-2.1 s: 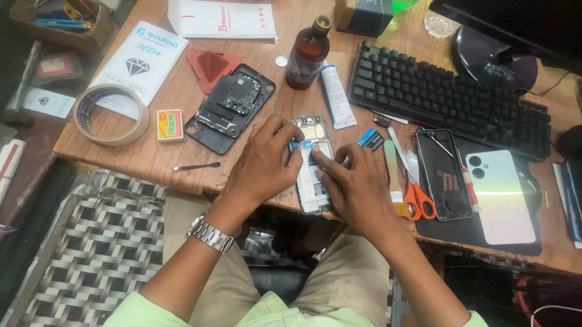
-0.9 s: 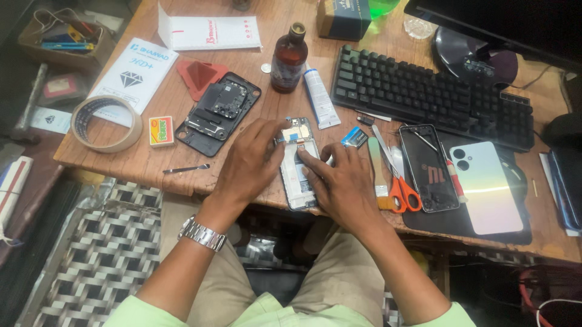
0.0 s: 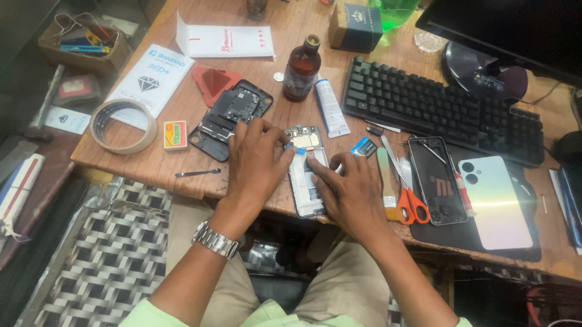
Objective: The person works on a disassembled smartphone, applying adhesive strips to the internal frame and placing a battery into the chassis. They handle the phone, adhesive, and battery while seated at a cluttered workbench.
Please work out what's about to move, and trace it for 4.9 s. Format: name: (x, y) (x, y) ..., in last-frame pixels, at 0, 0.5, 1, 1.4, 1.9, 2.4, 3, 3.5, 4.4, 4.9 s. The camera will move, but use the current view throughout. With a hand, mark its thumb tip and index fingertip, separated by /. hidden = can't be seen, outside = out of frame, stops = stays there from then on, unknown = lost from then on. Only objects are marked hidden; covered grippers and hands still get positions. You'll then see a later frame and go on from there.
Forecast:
small blue film tab: (299, 151) (283, 119) (291, 113) (296, 107) stops
left hand: (291, 152)/(284, 142) (273, 123)/(266, 121) (283, 117)/(275, 118) (257, 85)/(245, 77) (183, 0)/outside outside outside outside outside outside
right hand: (316, 182)/(310, 160) (317, 181)/(311, 160) (318, 181)/(311, 159) (319, 180)/(314, 159) (318, 180)/(313, 157) (316, 191)/(309, 165) (315, 192)/(306, 173) (314, 192)/(305, 172) (315, 194)/(306, 170) (317, 193)/(308, 167)

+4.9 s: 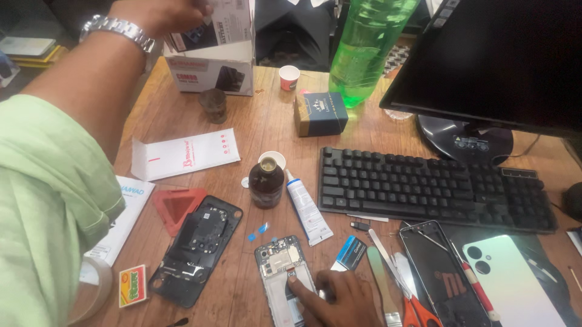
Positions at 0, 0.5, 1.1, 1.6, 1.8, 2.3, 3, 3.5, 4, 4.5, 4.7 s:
open smartphone chassis: (286, 286) (288, 294) (267, 293) stops
red and white battery carton: (207, 25) (169, 8) (254, 284) outside outside outside outside outside outside outside (179, 281)
red plastic tray: hidden hidden hidden hidden hidden hidden hidden hidden (316, 314) (318, 308) (318, 289)
clear plastic lid: hidden hidden hidden hidden hidden hidden hidden hidden hidden (318, 308) (318, 289)
clear plastic bag: hidden hidden hidden hidden hidden hidden hidden hidden hidden (308, 312) (310, 291)
white and orange phone battery: hidden hidden hidden hidden hidden hidden hidden hidden hidden (307, 312) (310, 291)
left hand: (208, 9)/(200, 8) outside (229, 288)/(224, 257) outside/(222, 283) outside/(254, 305) outside/(279, 313) outside/(301, 312) outside/(289, 315) outside/(296, 307) outside/(262, 258) (207, 324)/(244, 222)
right hand: (305, 312)/(290, 282) (305, 307)/(291, 277) (325, 302)/(329, 268) (355, 318)/(345, 288) (350, 322)/(336, 294) outside/(320, 315) outside/(317, 322) outside outside (360, 326)/(342, 298) (353, 314)/(358, 280)

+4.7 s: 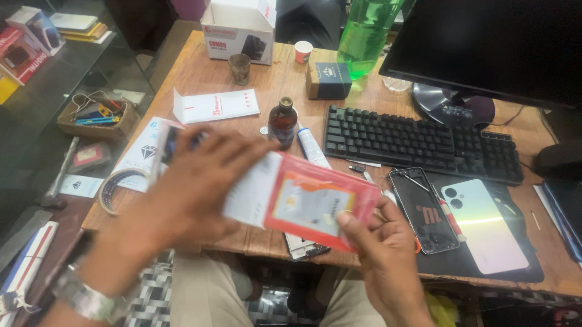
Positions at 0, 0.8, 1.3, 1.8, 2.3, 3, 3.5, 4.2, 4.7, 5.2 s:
red and white battery carton: (218, 177) (216, 103) (191, 107) stops
red plastic tray: (320, 203) (354, 208) (328, 223) (317, 229) (318, 227) (324, 242) (307, 211) (305, 212) (286, 200) (288, 208)
clear plastic lid: (320, 203) (354, 206) (328, 221) (316, 227) (320, 225) (327, 240) (310, 210) (414, 182) (390, 172) (216, 79)
clear plastic bag: (314, 204) (353, 206) (327, 223) (320, 227) (323, 222) (333, 238) (314, 208) (307, 209) (288, 197) (290, 205)
white and orange phone battery: (314, 204) (353, 206) (327, 224) (320, 227) (323, 222) (333, 238) (314, 208) (307, 210) (288, 198) (290, 206)
left hand: (233, 224)/(267, 141) (231, 128)/(238, 81) (242, 165)/(251, 155) (268, 232)/(282, 227) (278, 234)/(291, 218) (300, 256)/(307, 236) (294, 244)/(286, 226) (253, 227)/(257, 212) (237, 216)/(242, 199) (237, 218)/(246, 208)
right hand: (346, 219)/(353, 200) (384, 221)/(390, 205) (360, 234)/(362, 212) (346, 207)/(348, 187) (310, 255)/(348, 179) (310, 281)/(340, 191) (320, 252)/(327, 230) (469, 186)/(464, 181) (418, 204)/(452, 175) (256, 79)/(253, 59)

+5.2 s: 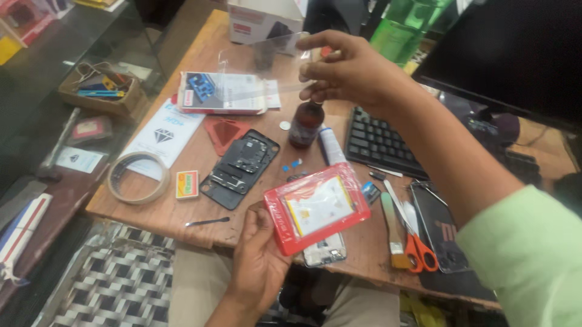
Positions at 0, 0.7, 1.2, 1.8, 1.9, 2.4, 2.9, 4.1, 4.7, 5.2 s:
red plastic tray: (316, 208) (305, 195) (347, 214) (331, 211) (330, 209) (263, 99) (244, 75) (271, 90) stops
clear plastic lid: (264, 65) (234, 95) (234, 95) (234, 95) (234, 95) (234, 95) (234, 95) hidden hidden hidden
clear plastic bag: (319, 205) (317, 196) (332, 206) (336, 200) (342, 198) (402, 201) (401, 207) (365, 227) (343, 225) (328, 222)
white and orange phone battery: (319, 206) (317, 197) (332, 208) (331, 202) (337, 201) (398, 208) (398, 213) (363, 231) (345, 228) (328, 227)
left hand: (264, 213)/(272, 203) (263, 204)/(274, 195) (280, 215)/(286, 204) (273, 214)/(276, 202) (272, 212)/(275, 200) (212, 106)/(215, 94) (210, 66)/(216, 65) (345, 215)/(339, 218) (349, 195)/(337, 200) (319, 180)/(325, 156)
right hand: (302, 70)/(297, 48) (349, 144)/(346, 128) (363, 196)/(373, 183) (368, 197)/(371, 198) (380, 193)/(380, 194) (441, 184)/(441, 183) (440, 192)/(438, 190) (403, 232)/(383, 215) (378, 239)/(358, 220) (354, 246)/(341, 230)

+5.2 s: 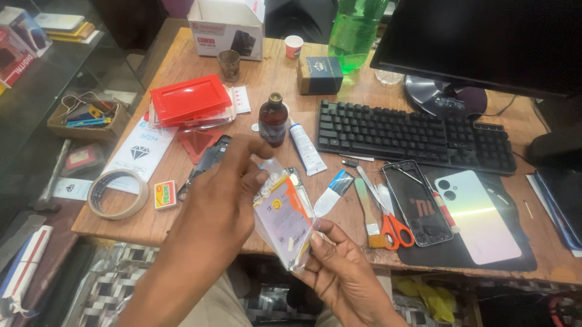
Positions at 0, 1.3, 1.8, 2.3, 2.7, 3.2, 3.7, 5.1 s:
clear plastic bag: (284, 216) (248, 180) (215, 100) (232, 113) stops
white and orange phone battery: (285, 221) (308, 219) (334, 228) (326, 244) (304, 236) (317, 252) (329, 257) (319, 224)
left hand: (260, 176)/(263, 153) (214, 173)/(209, 160) (203, 107)/(187, 87) (273, 185)/(268, 159) (300, 241)/(298, 224) (316, 263)/(307, 248) (313, 270)/(309, 264) (278, 247)/(273, 245)
right hand: (318, 238)/(308, 223) (345, 233)/(341, 223) (371, 233)/(364, 223) (358, 227)/(346, 228) (347, 221)/(335, 210) (339, 234)/(337, 224) (354, 254)/(362, 248) (334, 217)/(333, 215)

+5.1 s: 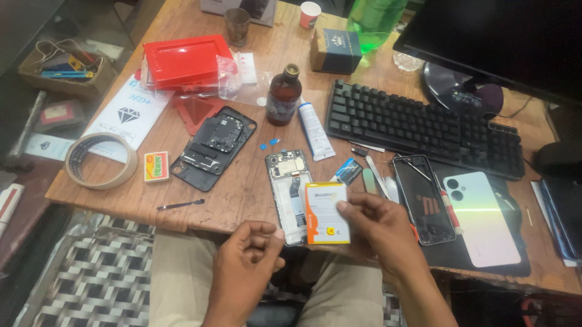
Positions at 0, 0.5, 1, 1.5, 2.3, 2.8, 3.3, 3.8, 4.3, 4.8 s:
white and orange phone battery: (326, 213) (296, 205) stops
left hand: (281, 234)/(274, 231) (286, 237)/(275, 228) (285, 242)/(275, 232) (286, 247)/(275, 232) (280, 227)/(270, 213) (276, 212)/(270, 189) (280, 214)/(273, 181) (280, 213)/(274, 183) (281, 214)/(273, 183) (290, 221)/(270, 180)
right hand: (342, 207)/(339, 205) (309, 196)/(310, 191) (307, 195)/(312, 192) (305, 198)/(315, 193) (319, 205)/(324, 194) (311, 186)/(312, 174) (317, 193)/(318, 182) (312, 191)/(314, 178) (302, 185)/(306, 178) (308, 179)/(308, 179)

